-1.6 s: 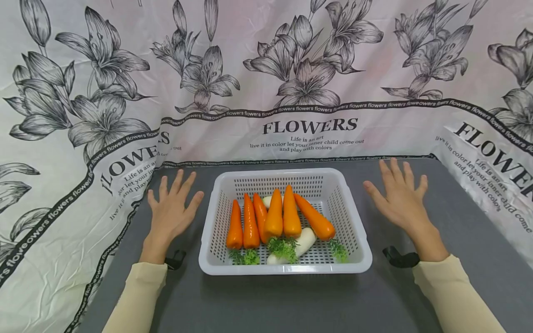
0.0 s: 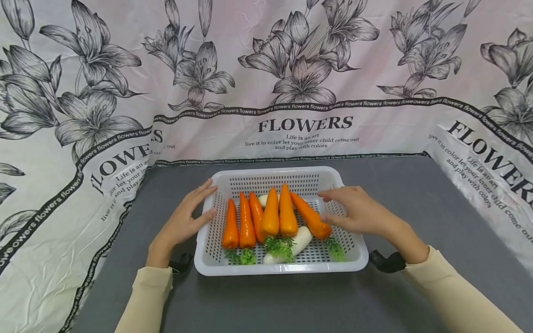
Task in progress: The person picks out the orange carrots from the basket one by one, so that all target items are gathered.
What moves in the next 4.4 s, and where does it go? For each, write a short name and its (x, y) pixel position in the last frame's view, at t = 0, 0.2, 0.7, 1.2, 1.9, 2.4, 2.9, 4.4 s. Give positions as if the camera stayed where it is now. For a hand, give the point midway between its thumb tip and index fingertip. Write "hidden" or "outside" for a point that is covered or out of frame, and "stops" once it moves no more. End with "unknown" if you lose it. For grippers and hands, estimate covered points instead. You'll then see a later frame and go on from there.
orange carrot with green leaves: (312, 218) (312, 218) (312, 218) (312, 218) (311, 218) (309, 216) (309, 213) (328, 172)
right hand: (323, 207) (323, 210) (318, 204) (307, 198) (309, 215) (304, 212) (300, 209) (331, 169)

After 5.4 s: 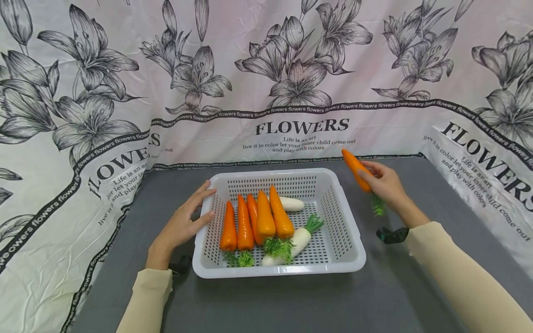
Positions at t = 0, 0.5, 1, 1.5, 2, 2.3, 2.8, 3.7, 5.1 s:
orange carrot with green leaves: (359, 172) (356, 180) (351, 182) stops
right hand: (361, 167) (358, 175) (355, 179) (356, 180) (359, 180) (362, 176) (361, 159) (328, 154) (286, 202)

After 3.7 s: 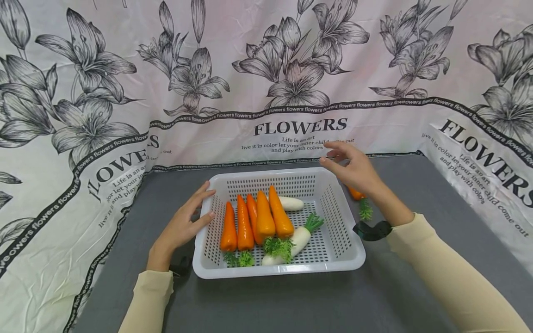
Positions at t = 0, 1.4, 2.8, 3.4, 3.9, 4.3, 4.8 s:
orange carrot with green leaves: (280, 214) (280, 214) (274, 204) (275, 201) (294, 185) (315, 168) (350, 156)
right hand: (326, 153) (286, 202) (282, 206) (285, 203) (304, 188) (324, 173) (355, 162)

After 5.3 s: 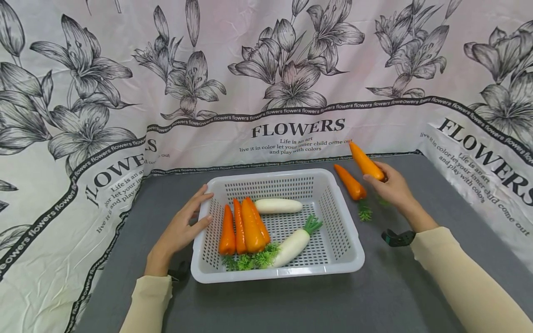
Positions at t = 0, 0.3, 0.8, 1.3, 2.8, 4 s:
orange carrot with green leaves: (366, 163) (369, 171) (369, 176) (368, 179) stops
right hand: (371, 168) (376, 174) (377, 178) (375, 181) (375, 184) (366, 160)

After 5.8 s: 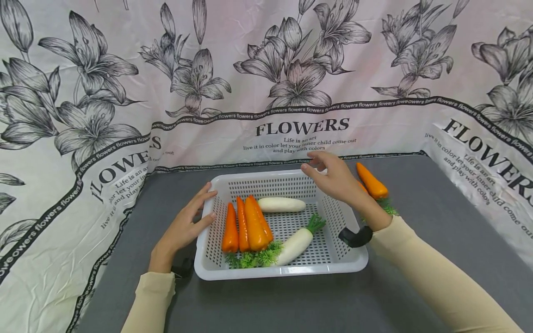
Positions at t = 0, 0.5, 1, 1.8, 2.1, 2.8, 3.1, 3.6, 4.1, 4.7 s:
orange carrot with green leaves: (256, 225) (256, 225) (256, 225) (255, 224) (256, 223) (260, 211) (261, 210) (265, 206) (280, 195) (295, 187)
right hand: (308, 160) (285, 173) (271, 189) (256, 219) (255, 219) (269, 216) (267, 213) (270, 207) (286, 197) (301, 189)

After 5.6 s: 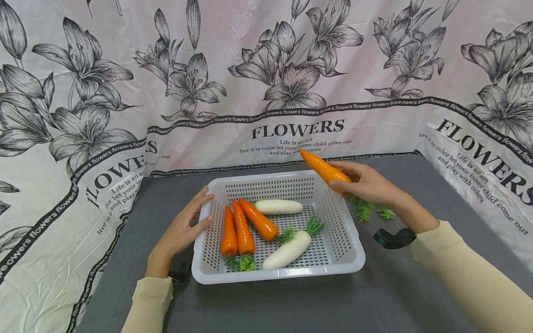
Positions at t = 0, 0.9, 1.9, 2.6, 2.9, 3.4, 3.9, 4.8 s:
orange carrot with green leaves: (326, 171) (370, 164) (390, 170) (387, 173) (386, 173) (384, 177) stops
right hand: (331, 173) (373, 166) (393, 175) stops

